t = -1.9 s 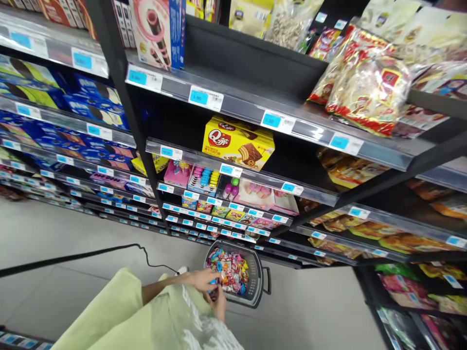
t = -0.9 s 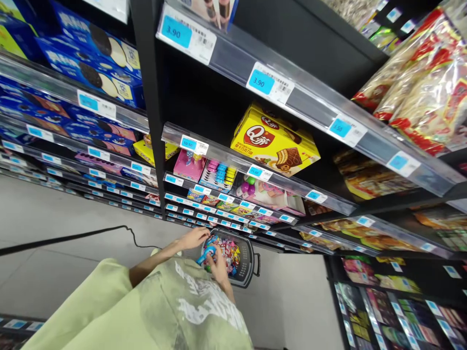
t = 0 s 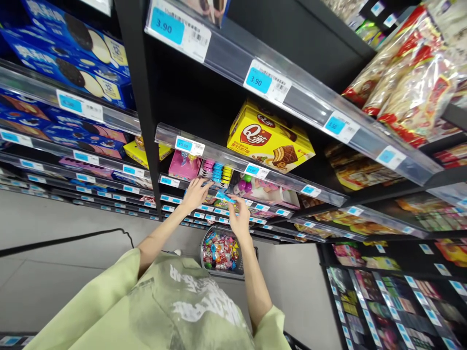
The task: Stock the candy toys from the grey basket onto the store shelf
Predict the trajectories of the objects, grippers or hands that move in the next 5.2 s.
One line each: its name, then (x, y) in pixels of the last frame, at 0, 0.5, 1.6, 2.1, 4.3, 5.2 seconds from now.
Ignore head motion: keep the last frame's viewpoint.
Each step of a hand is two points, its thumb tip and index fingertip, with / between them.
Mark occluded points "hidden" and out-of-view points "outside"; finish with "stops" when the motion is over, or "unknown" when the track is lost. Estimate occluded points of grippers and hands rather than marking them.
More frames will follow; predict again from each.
blue watch-shaped candy toy: (225, 197) (220, 185) (221, 180) (219, 180) (218, 179) hidden
left hand: (207, 189)/(215, 183) (207, 188)/(215, 179) (207, 188)/(214, 178) (207, 187)/(213, 177) (209, 199)/(211, 184) (221, 254)/(226, 250)
right hand: (231, 203)/(230, 199) (223, 188)/(222, 184) (224, 183)/(222, 179) (221, 181)/(218, 178) (212, 281)/(214, 282) (218, 280)/(217, 284)

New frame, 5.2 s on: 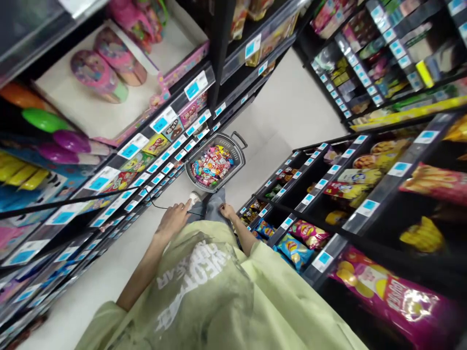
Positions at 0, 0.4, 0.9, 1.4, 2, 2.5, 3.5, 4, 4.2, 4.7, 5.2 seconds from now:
pink watch-shaped candy toy: hidden hidden hidden hidden (204, 176) (204, 174) (215, 190) (192, 203) (174, 213) (165, 226) (161, 230)
left hand: (190, 214)/(193, 201) (206, 201)/(208, 196) (211, 182)/(213, 184) (213, 174)/(210, 169) (208, 184)/(208, 178) (205, 183)/(207, 180) (216, 190)/(216, 192) unknown
right hand: (217, 208)/(220, 208) (229, 191)/(228, 189) unknown

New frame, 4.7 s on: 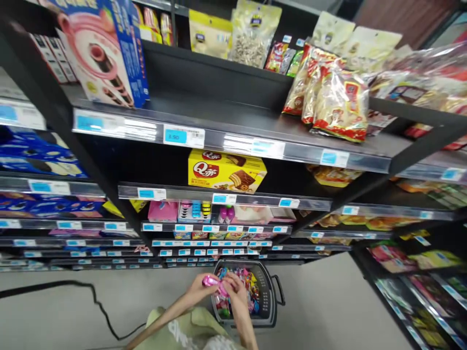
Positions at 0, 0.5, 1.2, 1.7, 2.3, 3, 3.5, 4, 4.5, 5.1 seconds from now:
pink watch-shaped candy toy: (215, 284) (230, 279) (216, 286) (223, 286) (225, 285) (225, 282) (225, 282) (224, 281) (224, 281) (221, 285)
left hand: (219, 286)/(219, 282) (227, 300)/(227, 291) (218, 318)/(213, 316) (219, 313)/(217, 302) (217, 316)/(217, 293) (215, 294)/(211, 300) (216, 304)/(210, 305) (216, 301)/(210, 301) (218, 302)/(215, 295) (213, 306)/(209, 295)
right hand: (224, 282)/(227, 273) (242, 260)/(233, 257) (225, 262)/(213, 265) (234, 264)/(223, 267) (239, 264)/(228, 266) (245, 264)/(228, 262) (241, 262)/(227, 262) (240, 261)/(226, 261) (240, 261)/(227, 262) (236, 262)/(225, 264)

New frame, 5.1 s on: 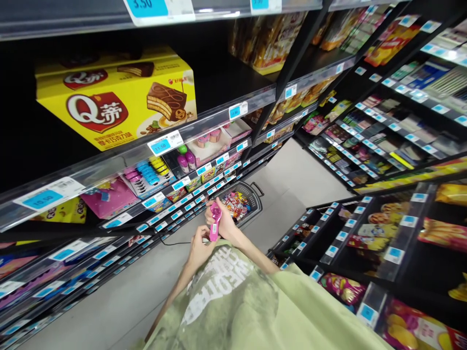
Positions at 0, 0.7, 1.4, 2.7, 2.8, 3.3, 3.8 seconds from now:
pink watch-shaped candy toy: (215, 221) (210, 216) (211, 215) (135, 192) stops
left hand: (217, 237)/(210, 233) (207, 227)/(207, 223) (207, 228)/(208, 224) (167, 210)/(154, 197) stops
right hand: (216, 198)/(209, 205) (216, 200)/(207, 202) (214, 202)/(206, 203) (142, 192)/(144, 187) stops

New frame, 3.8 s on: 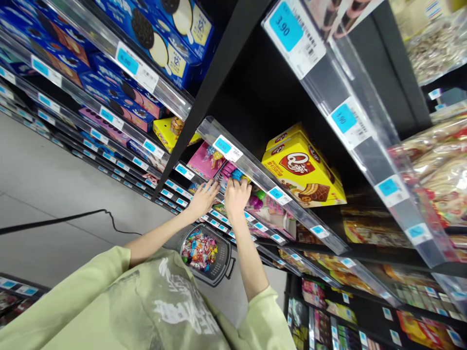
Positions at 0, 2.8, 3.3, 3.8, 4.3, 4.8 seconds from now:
left hand: (214, 199)/(220, 186) (199, 283)/(197, 285) (206, 243)/(204, 243) (201, 246)/(201, 245) (201, 236)/(198, 237) (199, 238)/(197, 236)

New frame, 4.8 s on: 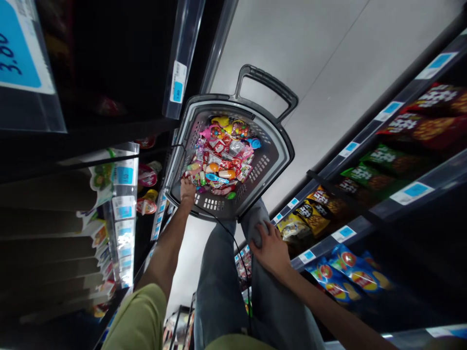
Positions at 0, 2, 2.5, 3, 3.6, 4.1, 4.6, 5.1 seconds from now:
right hand: (254, 238)/(255, 226) (245, 330)/(237, 304) outside unknown

